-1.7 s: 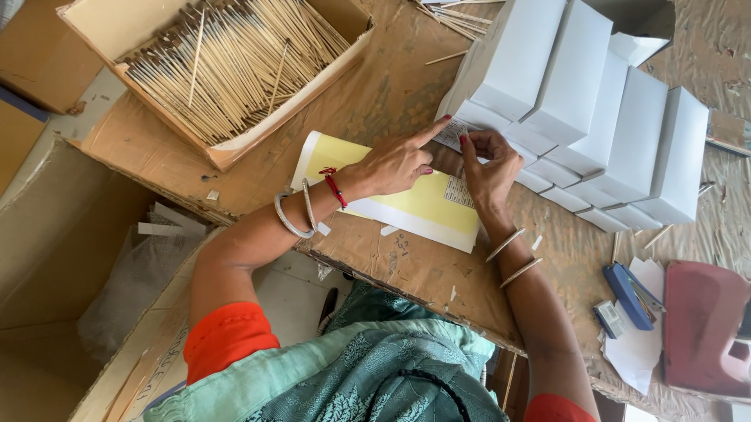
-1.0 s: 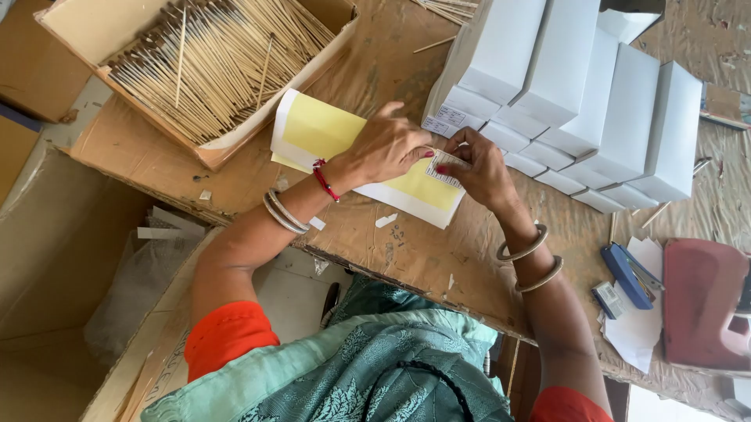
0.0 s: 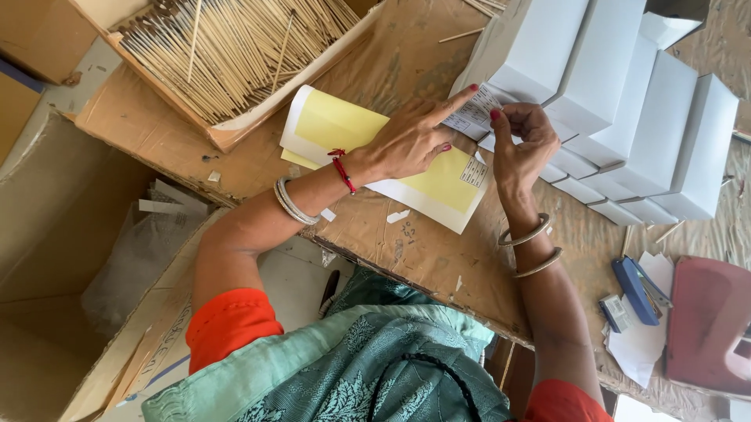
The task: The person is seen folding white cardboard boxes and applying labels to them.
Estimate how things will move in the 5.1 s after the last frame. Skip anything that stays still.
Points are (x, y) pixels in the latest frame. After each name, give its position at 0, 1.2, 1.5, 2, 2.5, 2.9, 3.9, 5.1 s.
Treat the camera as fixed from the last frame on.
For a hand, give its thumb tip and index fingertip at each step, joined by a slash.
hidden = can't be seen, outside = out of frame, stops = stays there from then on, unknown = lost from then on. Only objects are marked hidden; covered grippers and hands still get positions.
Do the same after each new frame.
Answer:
yellow-backed label sheet: (385, 161) (379, 163) (376, 144) (376, 144) (376, 144) (552, 157) (502, 213) (516, 202)
white printed label: (474, 172) (472, 174) (500, 96) (489, 88) (506, 82) stops
left hand: (449, 148)/(450, 147) (460, 150)/(461, 149) (458, 134)/(446, 140) (462, 136)/(446, 142) (461, 136)/(442, 138) (450, 140)/(456, 111) (399, 169)/(417, 172) (429, 184)/(436, 168)
right hand: (497, 109)/(502, 111) (479, 164)/(481, 163) (526, 100)/(533, 103) (519, 85)/(523, 92) (529, 107)/(536, 115) (635, 187)/(634, 193) (606, 289)/(608, 271) (591, 258)/(610, 248)

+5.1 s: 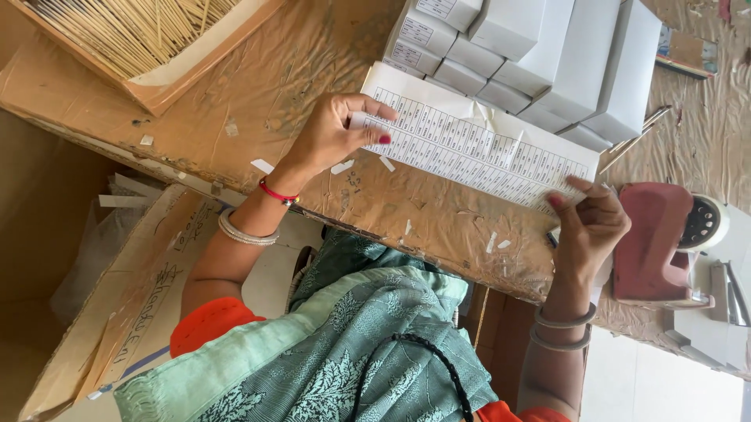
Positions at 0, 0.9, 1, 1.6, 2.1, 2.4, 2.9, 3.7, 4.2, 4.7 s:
yellow-backed label sheet: (475, 143) (481, 174) (489, 196) (468, 152) (467, 169) (456, 166) (459, 172) (452, 179) (456, 206) (463, 216)
white printed label: hidden hidden hidden hidden (441, 123) (439, 124) (441, 135) (453, 114) (444, 100) (447, 100)
left hand: (387, 133)/(393, 116) (469, 159)/(464, 144) (468, 138)/(447, 143) (429, 69)/(405, 86) (444, 107)/(424, 122) (436, 102)/(414, 122) (432, 104)/(415, 125) (394, 106)/(411, 113) (407, 132)/(401, 137) (403, 136)/(404, 139)
right hand: (552, 193)/(569, 181) (474, 173)/(486, 158) (478, 171)/(480, 157) (538, 229)/(530, 219) (448, 109)/(455, 98) (451, 115)/(453, 110) (454, 116)/(457, 111) (466, 119)/(469, 115) (452, 111)/(456, 110) (454, 109)/(460, 108)

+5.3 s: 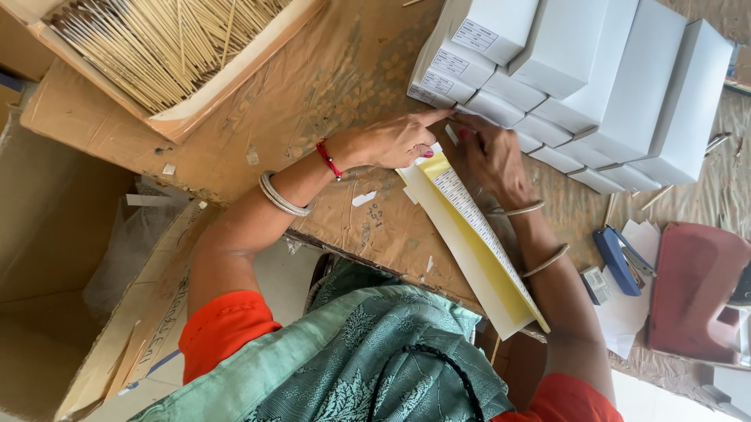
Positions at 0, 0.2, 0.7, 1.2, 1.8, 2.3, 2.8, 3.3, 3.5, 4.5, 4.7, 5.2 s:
yellow-backed label sheet: (473, 238) (464, 222) (460, 198) (465, 211) (466, 234) (464, 234) (461, 190) (458, 174) (467, 171) (472, 178) (472, 178) (469, 172)
white printed label: hidden hidden (444, 146) (483, 110) (479, 103) (479, 102) (480, 108) stops
white printed label: hidden hidden hidden hidden hidden hidden (448, 152) (450, 148) (494, 101) (490, 88) (493, 89) (495, 92)
left hand: (420, 149)/(417, 154) (425, 132)/(421, 136) (443, 114)/(426, 119) (438, 118)/(433, 113) (446, 142)/(424, 141) (444, 143)/(424, 141) (436, 103)/(435, 105) (439, 109)/(434, 104) (439, 107)/(437, 104) (442, 109)/(439, 96) (442, 112)/(441, 97) (438, 110)/(434, 102)
right hand: (474, 125)/(475, 129) (467, 132)/(457, 128) (450, 142)/(455, 130) (496, 116)/(503, 115) (487, 114)/(497, 110) (495, 104)/(508, 122) (459, 141)/(452, 136) (465, 132)/(469, 126) (509, 101)/(515, 104) (511, 91)/(518, 88) (519, 86)/(527, 103) (500, 110)/(486, 94)

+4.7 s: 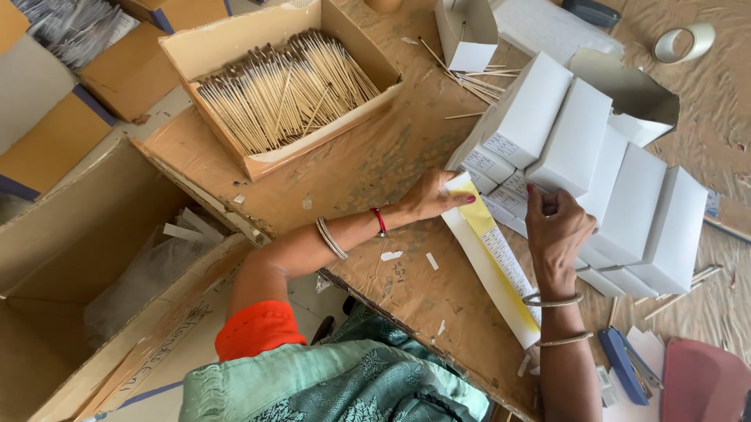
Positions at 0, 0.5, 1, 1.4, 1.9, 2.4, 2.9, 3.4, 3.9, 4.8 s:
yellow-backed label sheet: (493, 258) (491, 251) (493, 230) (492, 229) (495, 231) (495, 250) (495, 250) (498, 249) (500, 250) (495, 274)
white printed label: hidden (490, 235) (494, 220) (489, 221) (493, 222) (543, 186) (546, 182) stops
left hand: (472, 199)/(471, 189) (470, 197)/(466, 192) (467, 182)/(464, 178) (464, 178)/(461, 176) (463, 177)/(459, 174) (472, 196)/(468, 191) (474, 196)/(469, 190) (473, 194)/(471, 189) (474, 193)/(472, 188) (487, 258)/(484, 245)
right hand: (536, 189)/(542, 203) (521, 204)/(509, 191) (494, 220)/(505, 207) (493, 212)/(500, 204) (509, 211)/(511, 208) (557, 193)/(565, 197) (557, 188)/(564, 192) (577, 182)/(584, 182) (554, 180)/(569, 162) (504, 272)/(506, 258)

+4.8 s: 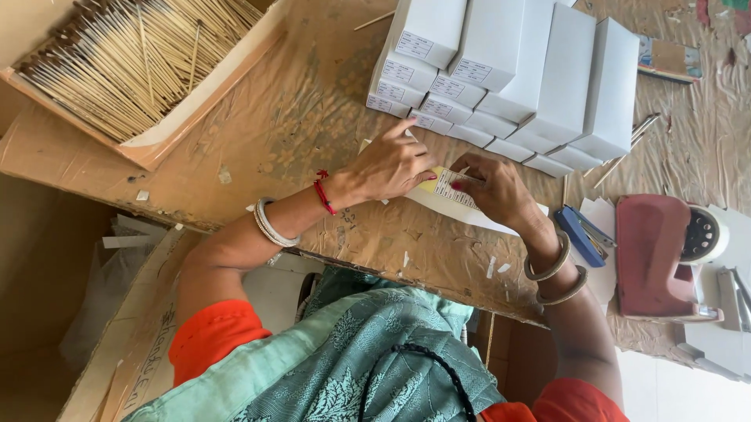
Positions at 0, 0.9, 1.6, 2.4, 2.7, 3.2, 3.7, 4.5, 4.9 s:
yellow-backed label sheet: (448, 190) (430, 206) (428, 201) (434, 188) (426, 173) (423, 173) (424, 173) (423, 172) (409, 159)
white printed label: (447, 184) (477, 142) (472, 138) (467, 134) stops
white printed label: hidden hidden hidden (467, 177) (460, 166) (486, 133) (484, 123) stops
left hand: (436, 176)/(432, 162) (423, 178)/(420, 178) (429, 177)/(410, 175) (428, 170)/(418, 165) (444, 163)/(436, 159) (436, 157)/(427, 158) (435, 156)/(423, 162) (435, 156)/(423, 158) (442, 159)/(440, 156)
right hand: (456, 186)/(456, 170) (488, 145)/(489, 144) (477, 147)/(480, 144) (465, 173)/(467, 160) (454, 174)/(460, 160) (491, 142)/(494, 143) (489, 139)/(495, 139) (482, 151)/(483, 152) (454, 169)/(458, 159)

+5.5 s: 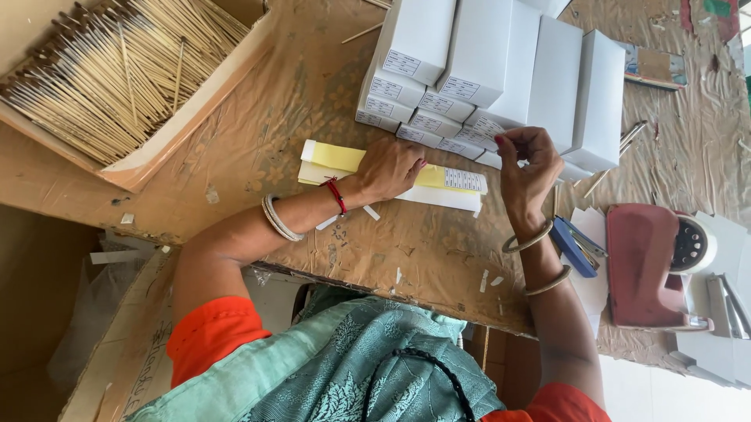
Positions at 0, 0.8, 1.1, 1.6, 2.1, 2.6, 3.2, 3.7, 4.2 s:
yellow-backed label sheet: (393, 176) (393, 175) (393, 176) (389, 156) (414, 182) (413, 176) (419, 171) (419, 171) (407, 161)
white printed label: hidden hidden hidden (453, 177) (478, 206) (517, 139) (519, 139) (520, 134) (519, 133)
left hand: (424, 162)/(412, 165) (422, 161)/(413, 162) (422, 160)/(411, 163) (431, 148)/(421, 151) (470, 181)/(451, 183) (466, 171)/(450, 174) (471, 173)/(462, 175) (469, 174)/(460, 170) (482, 178)/(476, 171)
right hand: (500, 134)/(507, 136) (495, 125)/(501, 125) (504, 121)/(510, 134) (470, 180)/(474, 158) (483, 193)/(481, 184) (536, 144)/(539, 143) (530, 144)/(535, 142) (520, 141)/(557, 136) (498, 184)/(505, 174)

